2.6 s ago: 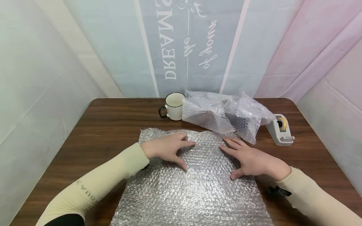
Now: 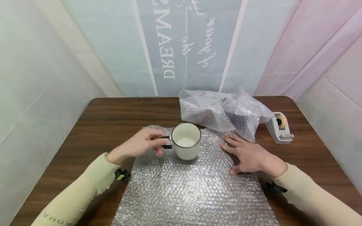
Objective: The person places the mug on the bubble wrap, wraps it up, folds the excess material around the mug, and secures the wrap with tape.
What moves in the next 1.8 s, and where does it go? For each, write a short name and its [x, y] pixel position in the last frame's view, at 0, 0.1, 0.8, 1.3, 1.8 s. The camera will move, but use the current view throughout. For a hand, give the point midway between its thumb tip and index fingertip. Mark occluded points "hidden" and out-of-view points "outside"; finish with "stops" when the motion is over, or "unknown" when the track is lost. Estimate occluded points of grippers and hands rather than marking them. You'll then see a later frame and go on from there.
white mug with black handle: hidden [190, 147] [194, 155] stops

